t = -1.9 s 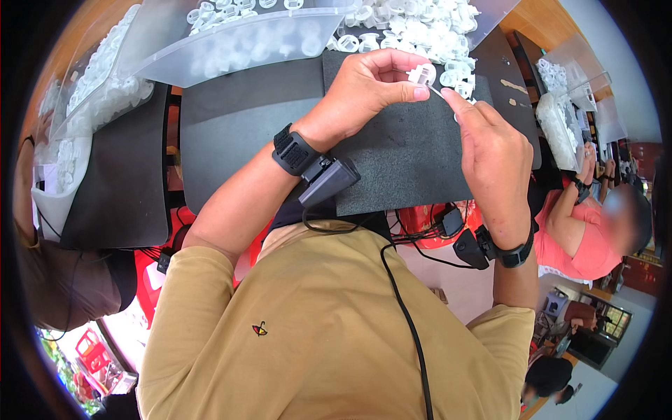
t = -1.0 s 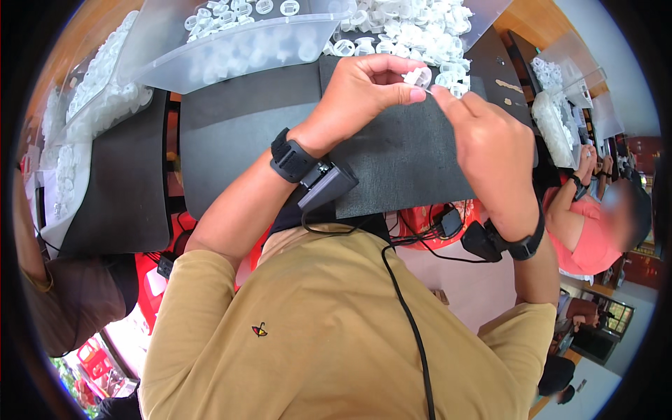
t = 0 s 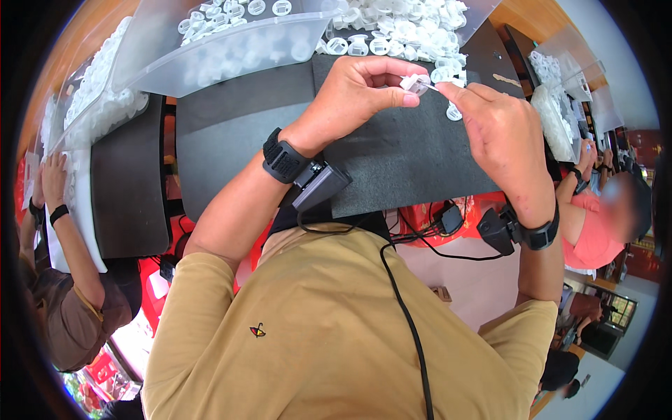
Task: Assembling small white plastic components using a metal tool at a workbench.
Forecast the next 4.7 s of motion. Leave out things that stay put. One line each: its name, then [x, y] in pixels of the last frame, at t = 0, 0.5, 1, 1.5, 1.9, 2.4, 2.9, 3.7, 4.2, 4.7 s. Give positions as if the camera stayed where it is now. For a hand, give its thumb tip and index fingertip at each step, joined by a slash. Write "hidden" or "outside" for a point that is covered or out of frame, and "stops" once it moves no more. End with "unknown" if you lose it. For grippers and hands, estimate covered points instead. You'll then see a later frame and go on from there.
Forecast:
thin metal tool: [432, 88] [429, 91] [431, 97] [444, 65] outside [434, 2] [447, 56] [449, 64] [470, 104] [455, 88]
small white plastic component: [416, 84] [413, 77] [417, 83] [430, 92] outside [274, 3] stops
small white plastic component: hidden hidden hidden hidden hidden [407, 76] [421, 71] [411, 62] hidden hidden
small white plastic component: [455, 112] [455, 112] [455, 112] [455, 112] [455, 112] hidden hidden hidden [452, 110] [423, 102]
left hand: [414, 99]/[421, 74] [413, 95]/[417, 71] [413, 100]/[416, 71] [427, 107]/[431, 56] [409, 94]/[413, 57] [389, 69]/[387, 45] [413, 77]/[417, 65] [402, 71]/[407, 58] outside [409, 120]/[414, 84]
right hand: [468, 105]/[448, 92] [466, 114]/[445, 96] [460, 116]/[448, 97] [441, 89]/[443, 85] outside [411, 76]/[415, 70] [434, 77]/[428, 76] [439, 82]/[431, 84] [462, 118]/[465, 105] [436, 106]/[440, 95]

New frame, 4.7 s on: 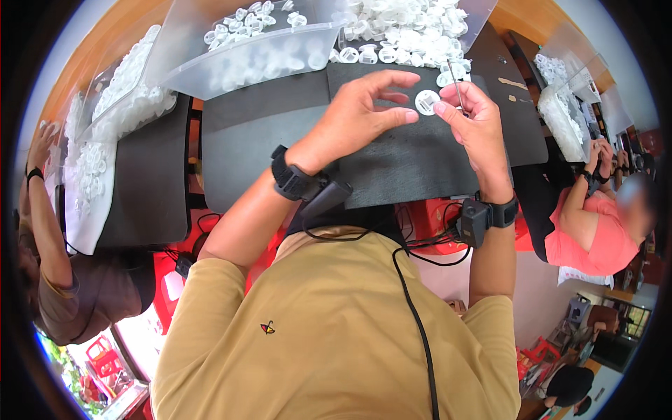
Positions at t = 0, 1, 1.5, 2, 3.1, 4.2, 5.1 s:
thin metal tool: [456, 87] [442, 78] [432, 77] [423, 81] [409, 115] stops
small white plastic component: [427, 102] [407, 97] [401, 86] [397, 98] hidden [392, 99] [393, 99]
left hand: [413, 116]/[416, 84] [396, 99]/[405, 85] [394, 88]/[404, 81] [396, 107]/[399, 90] unknown
right hand: [438, 104]/[442, 94] [424, 93]/[420, 88] [424, 94]/[418, 87] [414, 100]/[408, 92] [418, 128]/[409, 106] [430, 128]/[420, 107] [425, 130]/[413, 108]

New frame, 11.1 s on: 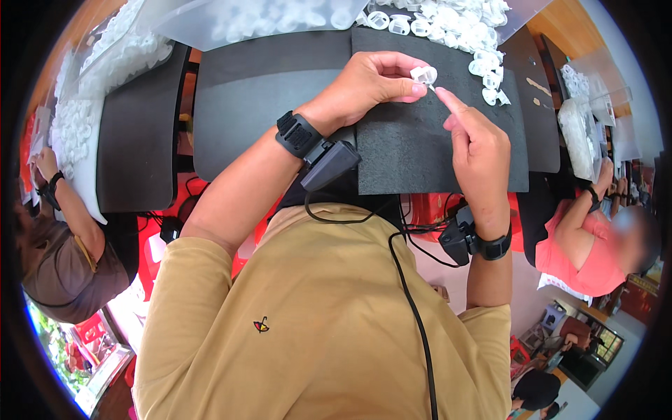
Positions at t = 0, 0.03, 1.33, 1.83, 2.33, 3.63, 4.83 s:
thin metal tool: [434, 89] [433, 90] [428, 94] [446, 90] [451, 100] [407, 9] [461, 43]
small white plastic component: [378, 20] [378, 20] [378, 20] [378, 20] [378, 20] [377, 18] [427, 59]
left hand: [421, 87]/[427, 70] [421, 87]/[426, 70] [424, 97]/[429, 80] [424, 86]/[434, 67] [427, 92]/[435, 73] [412, 106]/[431, 105] [423, 71]/[428, 57]
right hand: [458, 119]/[445, 90] [457, 121]/[443, 90] [457, 121]/[438, 95] [474, 122]/[455, 89] [470, 116]/[449, 88] [392, 23]/[398, 18] [446, 61]/[437, 62]

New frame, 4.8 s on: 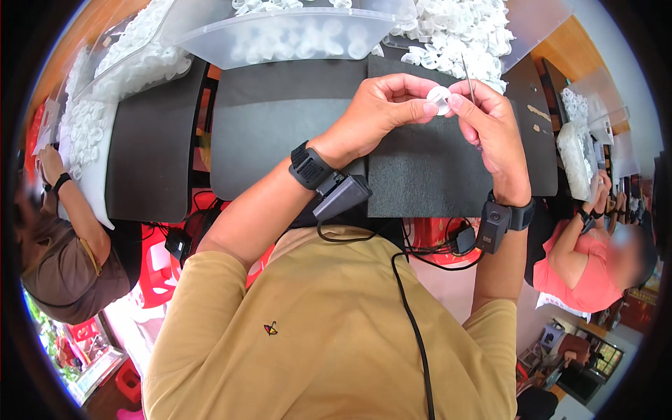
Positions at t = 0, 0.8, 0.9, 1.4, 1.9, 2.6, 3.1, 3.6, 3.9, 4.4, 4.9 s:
thin metal tool: [468, 80] [470, 85] [466, 87] [448, 126] [447, 126] [440, 122] [463, 113] [450, 115] [449, 115] stops
small white plastic component: [439, 101] [437, 101] [436, 102] [427, 105] [431, 108] [430, 115] [435, 109] [433, 106] stops
left hand: [433, 106]/[437, 92] [436, 109]/[440, 97] [434, 109]/[435, 97] [427, 111]/[428, 101] [429, 117]/[431, 103] [431, 126]/[433, 110] [434, 118]/[435, 107] [431, 112]/[433, 103] stops
right hand: [454, 97]/[446, 97] [449, 97]/[444, 98] [451, 99]/[442, 99] [455, 141]/[447, 117] [453, 139]/[445, 116] [463, 143]/[446, 124] [472, 135]/[455, 116] [467, 140]/[454, 115] [462, 141]/[452, 115] stops

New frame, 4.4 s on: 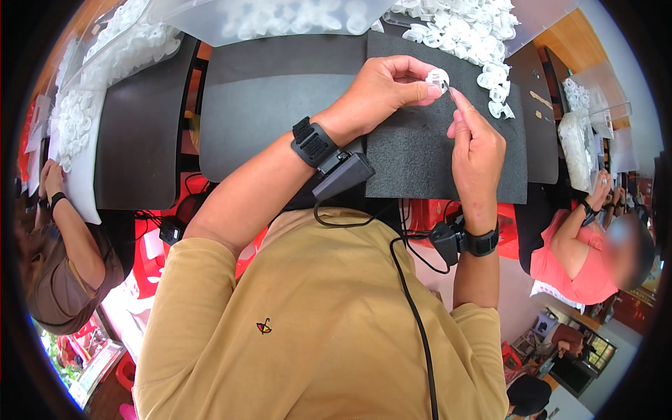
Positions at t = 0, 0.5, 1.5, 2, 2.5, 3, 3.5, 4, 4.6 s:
thin metal tool: [450, 92] [449, 92] [471, 78] [455, 73] [445, 98] [443, 99] [446, 100] [442, 101] [441, 99]
small white plastic component: [437, 82] [437, 81] [445, 100] [434, 75] [435, 84] stops
left hand: [436, 88]/[437, 77] [437, 87]/[437, 79] [442, 102]/[445, 93] [431, 83]/[437, 67] [431, 98]/[437, 75] [434, 102]/[438, 78] [433, 100]/[438, 76] [432, 103]/[440, 79] [432, 105]/[439, 82]
right hand: [461, 118]/[455, 92] [463, 118]/[455, 93] [463, 101]/[461, 85] [450, 91]/[438, 92] [462, 129]/[453, 99] [460, 131]/[449, 100] [468, 135]/[457, 106] [461, 133]/[448, 101] [462, 126]/[448, 102]

